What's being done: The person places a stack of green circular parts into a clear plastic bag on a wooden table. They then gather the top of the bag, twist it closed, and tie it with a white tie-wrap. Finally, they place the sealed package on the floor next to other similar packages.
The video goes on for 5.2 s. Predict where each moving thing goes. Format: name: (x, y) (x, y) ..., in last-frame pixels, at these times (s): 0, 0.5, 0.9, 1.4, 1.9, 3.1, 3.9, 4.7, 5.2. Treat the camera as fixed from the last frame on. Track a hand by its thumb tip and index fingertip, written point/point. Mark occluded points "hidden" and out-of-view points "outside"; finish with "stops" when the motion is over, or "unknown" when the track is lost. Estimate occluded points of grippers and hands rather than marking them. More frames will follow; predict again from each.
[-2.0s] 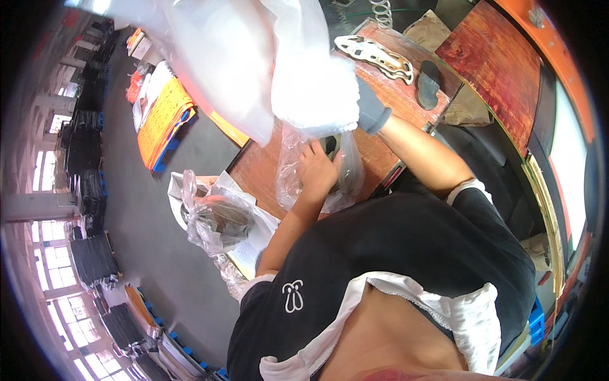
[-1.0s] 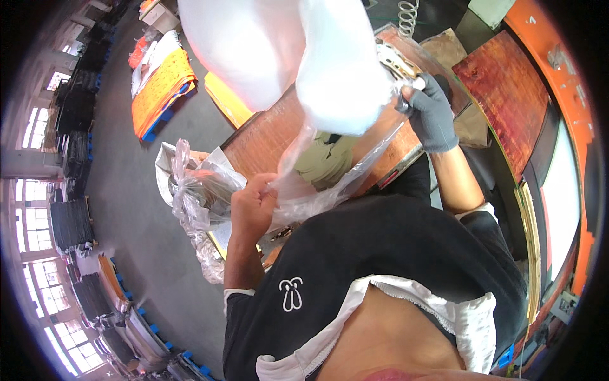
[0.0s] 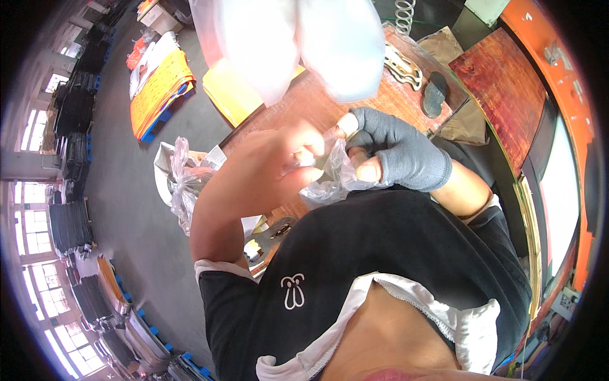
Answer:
clear plastic bag of green parts: (333, 173) (318, 175) (348, 166) (339, 168) (341, 156) (338, 160) (319, 185) (338, 175) (338, 171)
left hand: (316, 174)/(315, 154) (338, 189)/(330, 152) (308, 158)/(318, 151) (312, 157)/(323, 157) (331, 157)/(331, 151) (306, 136)/(317, 146) (335, 166)/(341, 157) (348, 172)/(352, 144) (347, 152)/(343, 133)
right hand: (355, 186)/(333, 156) (330, 175)/(321, 173) (440, 114)/(443, 64) (333, 151)/(332, 139) (347, 131)/(336, 133) (341, 133)/(337, 139) (323, 178)/(313, 167) (361, 166)/(348, 154) (340, 160)/(329, 140)

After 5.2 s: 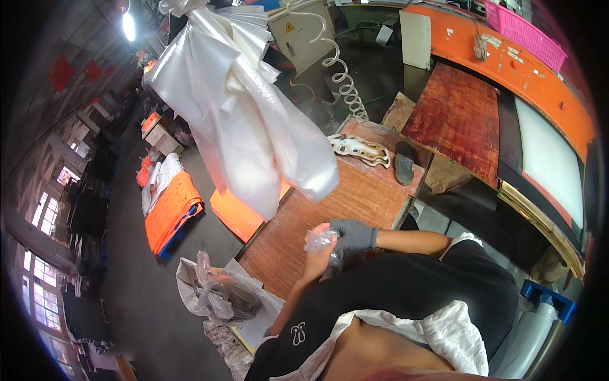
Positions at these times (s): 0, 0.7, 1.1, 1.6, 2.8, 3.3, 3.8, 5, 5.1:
clear plastic bag of green parts: (331, 257) (328, 255) (327, 257) (327, 258) (340, 246) (337, 252) (339, 249) (335, 252) (340, 255)
left hand: (334, 240)/(327, 227) (329, 232)/(320, 226) (329, 239)/(325, 229) (322, 237)/(310, 230) (332, 260)/(341, 256) (307, 258)/(323, 264) (302, 267)/(318, 273) (339, 234)/(328, 220) (328, 246)/(316, 233)
right hand: (330, 248)/(319, 235) (328, 248)/(329, 237) (331, 244)/(331, 232) (330, 255)/(338, 249) (347, 201)/(349, 200) (329, 202)/(325, 210) (349, 190)/(351, 195) (336, 240)/(332, 228) (337, 233)/(336, 228)

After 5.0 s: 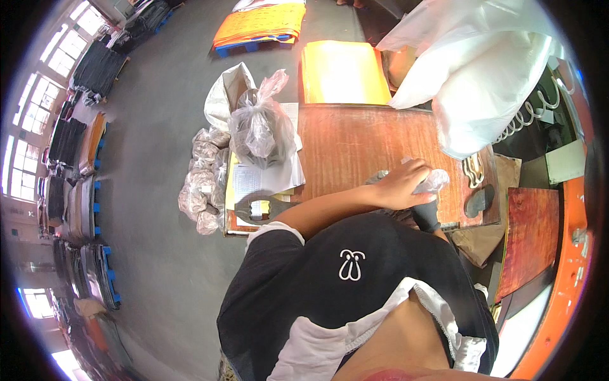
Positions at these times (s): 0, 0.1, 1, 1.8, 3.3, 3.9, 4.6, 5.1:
clear plastic bag of green parts: (400, 198) (399, 205) (388, 196) (422, 180) (402, 195) (396, 189) (414, 195) (417, 198)
knotted clear plastic bag of dark parts: (261, 133) (261, 133) (266, 135) (368, 176) (372, 164) (374, 155) (373, 159) (371, 163)
left hand: (429, 196)/(429, 174) (410, 192)/(408, 170) (273, 95)/(263, 96) (366, 122)/(370, 138) (427, 175)/(424, 177) (427, 171)/(430, 172) (423, 162)/(420, 153) (430, 171)/(427, 162)
right hand: (405, 190)/(411, 177) (411, 186)/(412, 181) (412, 186)/(411, 190) (444, 144)/(430, 133) (408, 186)/(403, 161) (418, 190)/(416, 189) (416, 178)/(420, 153) (440, 157)/(435, 146)

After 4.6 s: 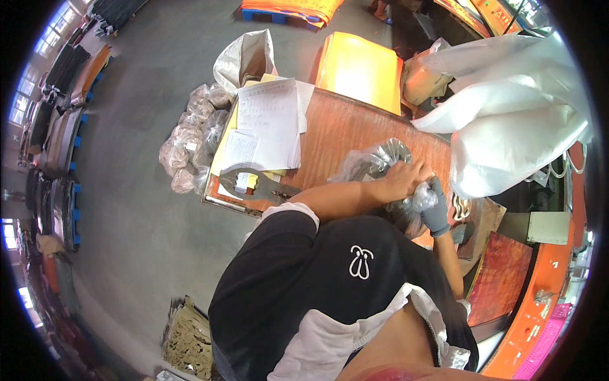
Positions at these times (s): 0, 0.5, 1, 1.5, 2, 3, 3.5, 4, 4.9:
left hand: (426, 182)/(425, 173) (430, 193)/(431, 184) (417, 198)/(425, 189) (391, 195)/(392, 189) (421, 192)/(427, 185) (424, 188)/(424, 192) (421, 197)/(425, 190) (422, 196)/(424, 186) (424, 190)/(425, 179)
right hand: (413, 195)/(424, 173) (442, 183)/(439, 171) (441, 166)/(437, 162) (441, 162)/(440, 168) (437, 191)/(435, 183) (434, 191)/(432, 184) (415, 210)/(417, 200) (421, 199)/(426, 182) (419, 191)/(418, 181)

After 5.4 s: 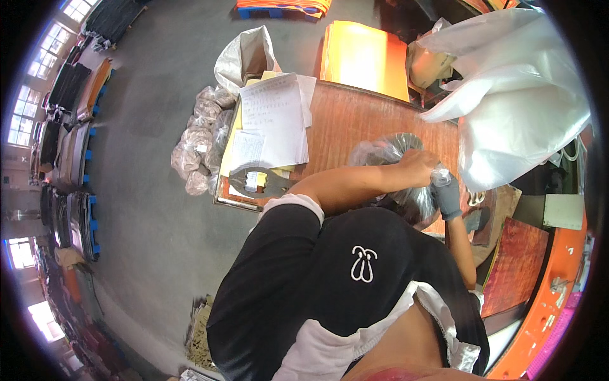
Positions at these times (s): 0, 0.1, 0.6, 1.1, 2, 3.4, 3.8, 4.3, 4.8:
clear plastic bag of green parts: (413, 204) (413, 205) (415, 203) (415, 205) (412, 204) (402, 203) (400, 198) (394, 193) (388, 194)
knotted clear plastic bag of dark parts: (385, 154) (385, 155) (384, 154) (383, 156) (383, 157) (372, 148) (364, 146) (375, 140) (359, 140)
left hand: (430, 177)/(432, 168) (430, 176)/(432, 168) (431, 176)/(435, 167) (429, 182)/(431, 174) (430, 179)/(431, 169) (397, 187)/(410, 184) (406, 177)/(411, 160) (406, 178)/(413, 162) (397, 176)/(399, 165)
right hand: (430, 178)/(430, 171) (428, 178)/(428, 170) (461, 177)/(462, 169) (431, 186)/(428, 166) (432, 180)/(432, 162) (426, 168)/(423, 161) (431, 228)/(431, 226) (471, 256)/(461, 242) (465, 241)/(454, 225)

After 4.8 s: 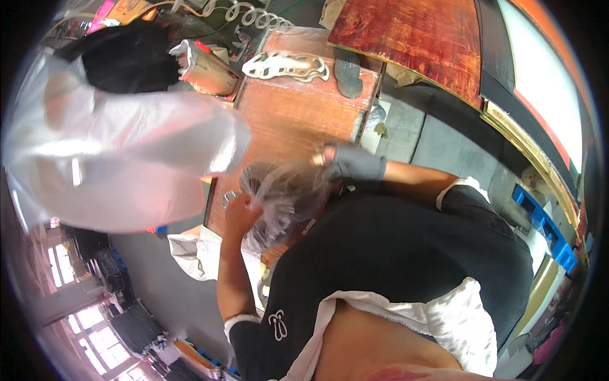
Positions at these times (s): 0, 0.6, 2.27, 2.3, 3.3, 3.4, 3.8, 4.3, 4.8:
clear plastic bag of green parts: (297, 190) (303, 206) (313, 336) (310, 336) (276, 312) stops
knotted clear plastic bag of dark parts: (255, 195) (270, 243) (315, 326) (312, 326) (265, 303) stops
left hand: (259, 210)/(252, 203) (285, 273)/(279, 271) (312, 345)/(315, 345) (307, 343)/(310, 343) (327, 314)/(329, 312) (324, 312)/(326, 310) (294, 315)/(295, 314) (290, 331)/(295, 318) (329, 317)/(329, 310)
right hand: (327, 146)/(313, 151) (335, 175)/(327, 171) (289, 281)/(290, 276) (287, 282)/(289, 277) (285, 303)/(287, 294) (285, 307)/(286, 300) (289, 310)/(287, 300) (297, 341)/(290, 331) (334, 341)/(317, 321)

